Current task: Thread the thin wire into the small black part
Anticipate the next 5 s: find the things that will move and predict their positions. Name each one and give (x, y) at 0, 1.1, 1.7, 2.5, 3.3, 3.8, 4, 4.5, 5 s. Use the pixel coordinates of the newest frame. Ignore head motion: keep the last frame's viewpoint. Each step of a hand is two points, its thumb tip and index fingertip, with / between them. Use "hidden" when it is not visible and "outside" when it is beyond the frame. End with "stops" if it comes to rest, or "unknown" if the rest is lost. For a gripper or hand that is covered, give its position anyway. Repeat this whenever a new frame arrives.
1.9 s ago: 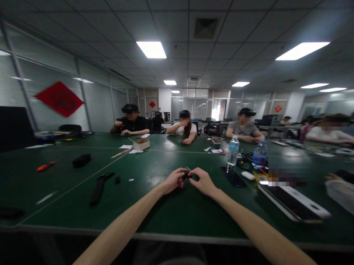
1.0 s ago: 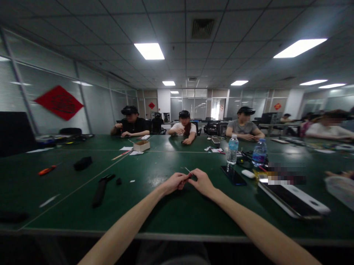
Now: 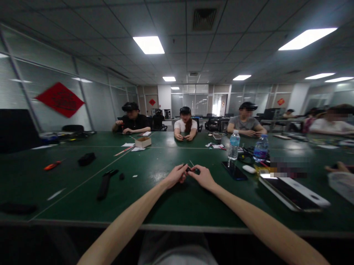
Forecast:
small screwdriver with black handle: (195, 169) (190, 175) (186, 178) (208, 160) (202, 167) (196, 167) (196, 168) (198, 166) (199, 166)
small black plastic cover: hidden hidden hidden (199, 175) (201, 172) (195, 172) (192, 172) stops
left hand: (187, 166)/(189, 170) (180, 162)/(183, 169) (178, 163)/(180, 170) (178, 161)/(181, 169) (182, 164)/(183, 168) (189, 169)/(189, 169) (191, 171)/(190, 169) (190, 172)/(190, 170) (192, 174)/(194, 172)
right hand: (191, 172)/(192, 171) (192, 179)/(187, 175) (185, 177)/(183, 179) (205, 162)/(205, 164) (202, 175)/(203, 173) (195, 172)/(196, 172) (192, 175)/(195, 174) (193, 173)/(197, 173) (194, 173)/(198, 172)

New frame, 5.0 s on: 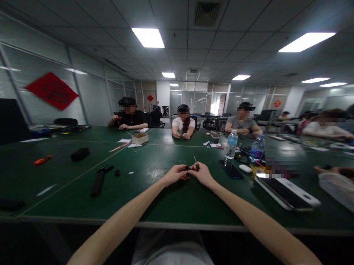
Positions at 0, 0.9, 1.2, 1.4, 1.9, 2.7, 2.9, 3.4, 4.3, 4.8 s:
small screwdriver with black handle: (197, 165) (193, 171) (193, 170) (193, 169) (192, 169) (191, 168) (189, 169) (187, 174) (184, 175) (187, 169)
small black plastic device: (186, 169) (182, 172) (183, 172) (183, 172) (181, 170) (177, 166) (176, 167) stops
small black plastic cover: (189, 169) hidden hidden hidden hidden hidden hidden hidden hidden (180, 162)
left hand: (189, 173)/(191, 170) (185, 167)/(188, 170) (185, 165)/(187, 173) (187, 167)/(187, 176) (187, 168)/(184, 174) (182, 165)/(181, 166) (177, 160)/(178, 166) (175, 158)/(178, 168) (174, 159)/(178, 170) (176, 160)/(179, 171)
right hand: (191, 171)/(195, 170) (189, 174)/(192, 174) (188, 174)/(192, 174) (189, 174)/(192, 173) (188, 174)/(191, 173) (188, 173)/(190, 171) (189, 173)/(188, 171) (188, 178)/(185, 174) (185, 178)/(182, 179) (186, 171)/(185, 173)

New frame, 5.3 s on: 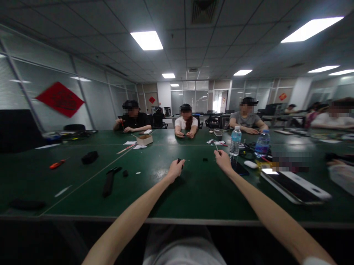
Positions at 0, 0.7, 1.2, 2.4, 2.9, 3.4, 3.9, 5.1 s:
small screwdriver with black handle: (201, 162) (211, 156) (207, 157) (195, 163) (195, 164) stops
small black plastic device: (180, 163) (183, 164) (183, 165) stops
small black plastic cover: (205, 159) (205, 159) (204, 158) (190, 165) (190, 167) (190, 167) (190, 166) hidden
left hand: (184, 159)/(184, 165) (187, 166)/(187, 168) (187, 167)/(189, 168) (189, 168)/(190, 171) (189, 171)/(191, 169) (193, 171)/(191, 170) (192, 169)/(190, 171) (190, 166)/(190, 168)

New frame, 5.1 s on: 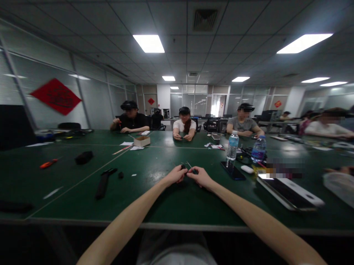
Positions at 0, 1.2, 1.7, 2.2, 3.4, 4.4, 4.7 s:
small screwdriver with black handle: (193, 169) (192, 169) (190, 173) (189, 174) (185, 176) (209, 162) (207, 164)
small black plastic device: (184, 169) (180, 168) (178, 169) (178, 169) (176, 171) (178, 166) (179, 167)
left hand: (188, 170)/(187, 172) (181, 161)/(182, 169) (179, 160)/(181, 168) (177, 159)/(181, 170) (174, 159)/(179, 170) (183, 164)/(182, 171) (184, 165)/(183, 171)
right hand: (189, 174)/(190, 173) (193, 173)/(190, 169) (193, 177)/(189, 174) (192, 178)/(188, 175) (185, 178)/(184, 179) (205, 168)/(209, 167) (206, 170)/(207, 169)

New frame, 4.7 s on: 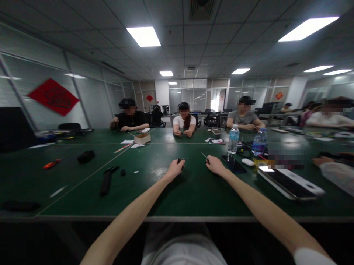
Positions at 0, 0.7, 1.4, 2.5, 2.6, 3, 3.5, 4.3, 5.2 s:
small screwdriver with black handle: (207, 158) (197, 162) (197, 163) (196, 163) (196, 163) (198, 163) (197, 164) (193, 166) (193, 166)
small black plastic device: (180, 162) (186, 165) (187, 165) (187, 166) (187, 166) stops
left hand: (185, 161)/(184, 166) (192, 165)/(190, 168) stops
right hand: (207, 164)/(208, 163) (193, 168)/(196, 168) (193, 169)/(197, 168) (192, 170)/(196, 169) (191, 170)/(196, 169) (192, 169)/(197, 168) (192, 169)/(195, 169) (193, 171)/(194, 172) (193, 171)/(194, 172)

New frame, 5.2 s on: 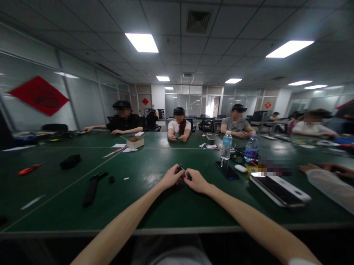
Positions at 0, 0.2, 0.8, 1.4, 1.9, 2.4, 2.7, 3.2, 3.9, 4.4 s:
small screwdriver with black handle: (187, 173) (187, 172) (188, 172) (187, 173) (187, 173) (186, 175) (185, 176) (181, 177) (185, 170) (207, 160)
small black plastic cover: hidden hidden hidden hidden hidden hidden hidden hidden (177, 165) (201, 169)
left hand: (184, 171)/(183, 172) (183, 170)/(183, 171) (180, 167)/(179, 168) (176, 163)/(177, 168) (176, 163)/(177, 169) (174, 161)/(178, 171) (174, 161)/(177, 171) (172, 163)/(175, 175) (172, 163)/(176, 174) (171, 161)/(174, 171)
right hand: (186, 178)/(188, 179) (186, 178)/(187, 178) (186, 178)/(188, 174) (188, 178)/(188, 174) (187, 178)/(186, 174) (187, 180)/(185, 176) (186, 180)/(184, 177) (182, 181)/(181, 180) (185, 172)/(185, 174) (205, 162)/(206, 162)

